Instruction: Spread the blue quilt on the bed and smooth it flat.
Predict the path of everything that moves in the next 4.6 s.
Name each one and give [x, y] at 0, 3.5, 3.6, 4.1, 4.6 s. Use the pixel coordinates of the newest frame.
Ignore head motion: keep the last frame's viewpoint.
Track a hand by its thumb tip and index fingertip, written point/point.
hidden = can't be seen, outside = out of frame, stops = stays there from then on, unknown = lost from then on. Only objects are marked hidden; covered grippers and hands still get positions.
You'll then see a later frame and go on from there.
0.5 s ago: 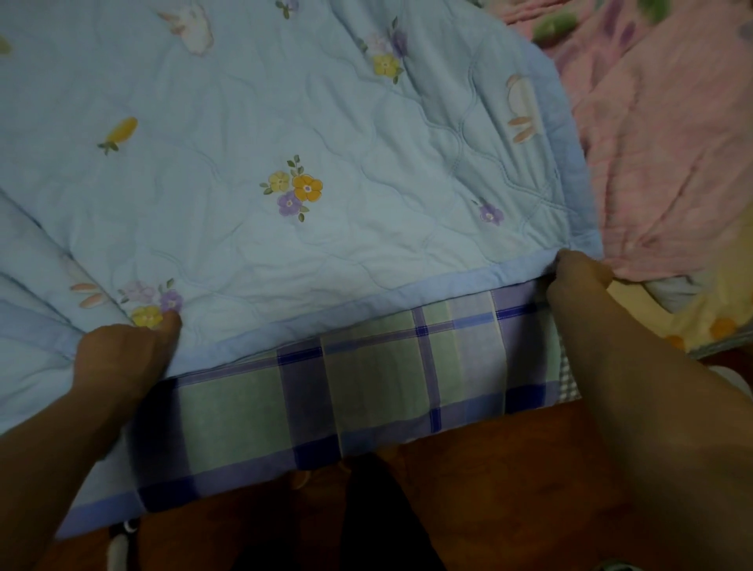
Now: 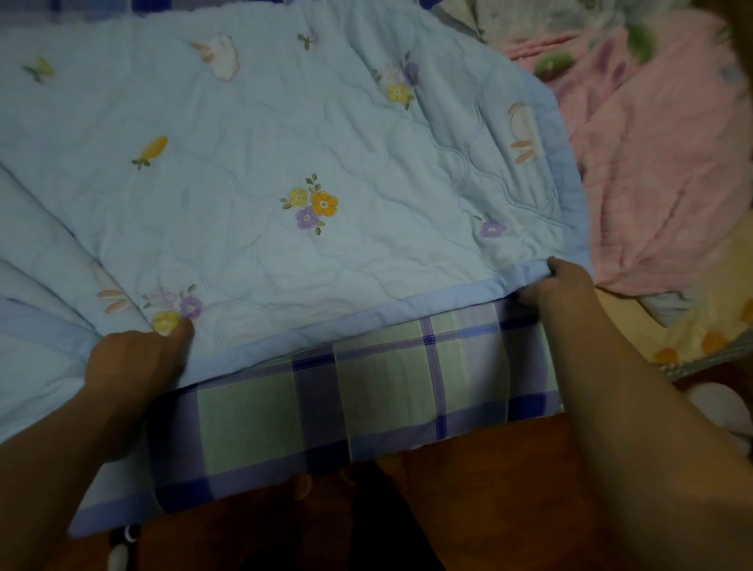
light blue quilt with flower and rabbit print: [300, 188] outside outside outside outside
right hand: [545, 262]/[536, 274] outside outside [59, 360]/outside outside

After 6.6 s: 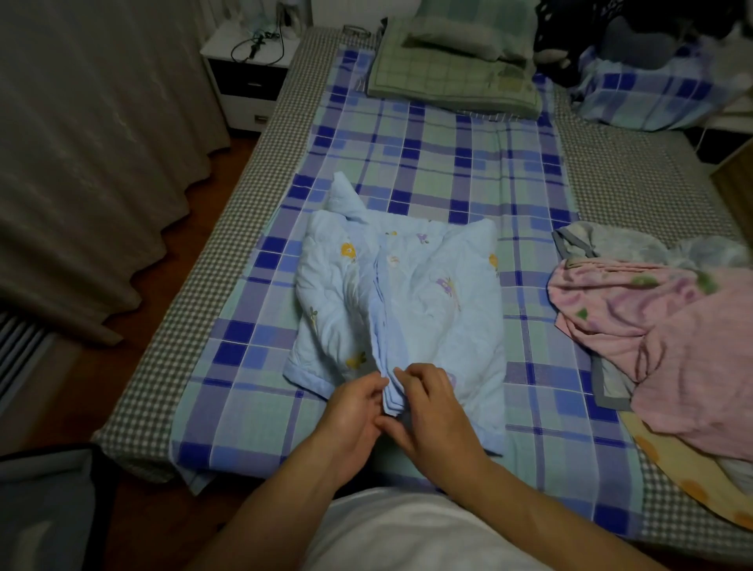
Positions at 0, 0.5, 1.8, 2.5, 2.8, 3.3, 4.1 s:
light blue quilt with flower and rabbit print: [398, 312] [438, 322] [550, 206] [516, 252] [520, 219] [501, 171] [480, 268]
left hand: [390, 383]/[412, 381] [444, 289]/[455, 263] [455, 78]/[470, 58] [606, 175]/[550, 175] [543, 237]/[508, 265] [433, 80]/[456, 49] [378, 157]/[391, 155]
right hand: [383, 414]/[395, 372] [554, 278]/[545, 259] outside outside outside outside outside

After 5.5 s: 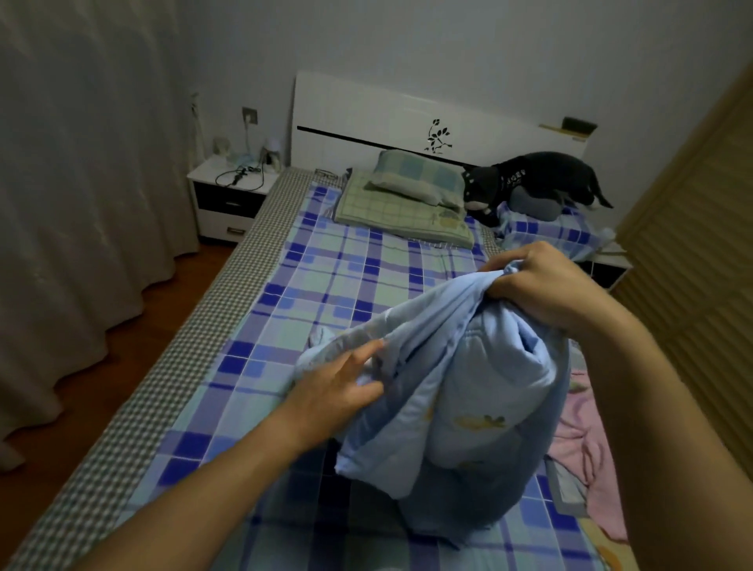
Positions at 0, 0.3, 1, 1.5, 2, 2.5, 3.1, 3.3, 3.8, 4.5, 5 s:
light blue quilt with flower and rabbit print: [453, 394] [454, 409] [426, 389] [420, 394] [446, 404] [424, 496] outside outside [447, 438] [452, 142] [379, 460]
left hand: [375, 383]/[386, 370] [355, 369]/[355, 354] [445, 456]/[398, 444] [389, 451]/[349, 432] [278, 433]/[289, 417] outside outside outside [333, 340]/[346, 327] [211, 132]/[224, 106] outside
right hand: [486, 286]/[472, 287] [490, 320]/[477, 319] [448, 252]/[456, 257] [448, 242]/[456, 239] [500, 274]/[495, 265] [532, 532]/[523, 515] outside outside [533, 378]/[535, 367] [597, 160]/[583, 144] outside

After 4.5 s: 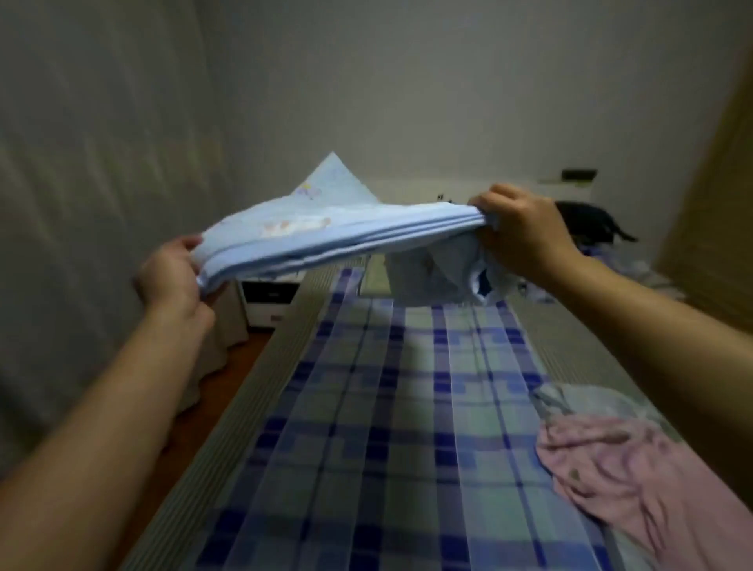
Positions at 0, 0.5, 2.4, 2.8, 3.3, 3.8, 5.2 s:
light blue quilt with flower and rabbit print: [365, 230] [393, 519] [381, 531] [378, 523] [325, 543] [319, 532] [384, 559]
left hand: [202, 254]/[210, 237] outside outside outside outside outside outside
right hand: [478, 222]/[473, 211] outside outside [304, 512]/[304, 518] [260, 507]/[269, 506] [243, 528]/[259, 506] outside

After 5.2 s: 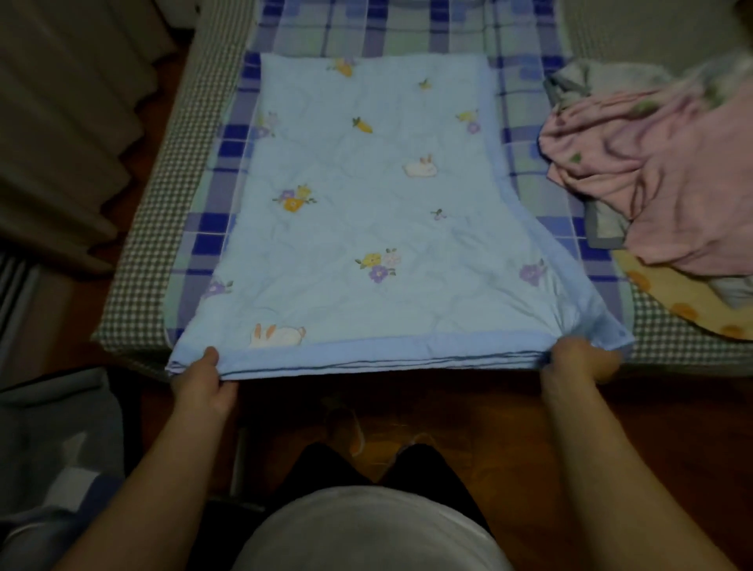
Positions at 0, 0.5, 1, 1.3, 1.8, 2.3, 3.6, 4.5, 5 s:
light blue quilt with flower and rabbit print: [376, 224] [391, 275] [395, 275] [398, 277] [405, 256] [414, 229] [387, 254] [465, 219] [464, 204]
left hand: [216, 347]/[215, 346] [244, 430]/[235, 422] [249, 419]/[249, 418] [205, 417]/[202, 424] unknown
right hand: [573, 340]/[587, 332] [563, 429]/[563, 427] [553, 390]/[546, 404] [578, 413]/[594, 416] unknown

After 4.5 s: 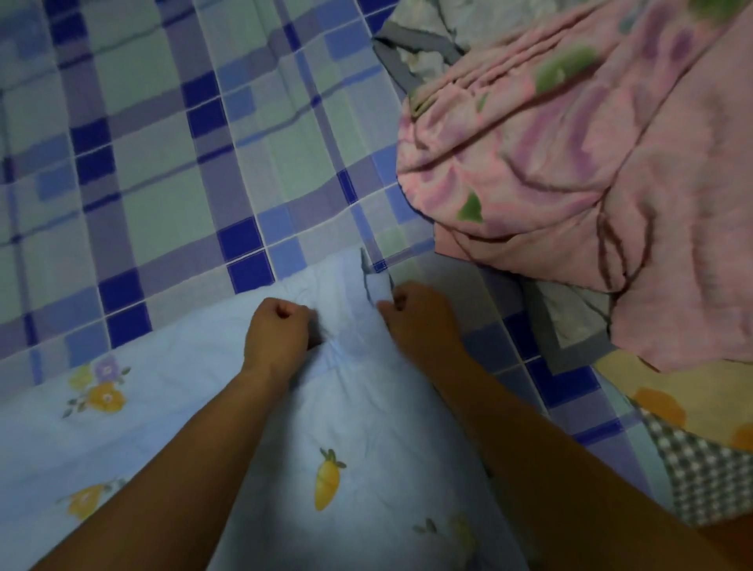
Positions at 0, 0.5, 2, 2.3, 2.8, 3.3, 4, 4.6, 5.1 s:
light blue quilt with flower and rabbit print: [312, 441] [280, 460] [282, 423] [279, 430] [287, 419] [290, 415] [231, 513] [155, 548] [185, 472]
left hand: [301, 307]/[301, 316] [296, 320]/[286, 319] [343, 306]/[330, 249] [295, 279]/[296, 272] [341, 232]/[341, 226] [338, 204]/[354, 199] [190, 427]/[181, 409] outside outside
right hand: [386, 301]/[391, 314] [340, 365]/[315, 350] [342, 333]/[333, 337] [365, 299]/[368, 303] [354, 273]/[373, 276] [369, 241]/[369, 241] [300, 378]/[322, 356] [283, 300]/[304, 274] [300, 259]/[330, 246]

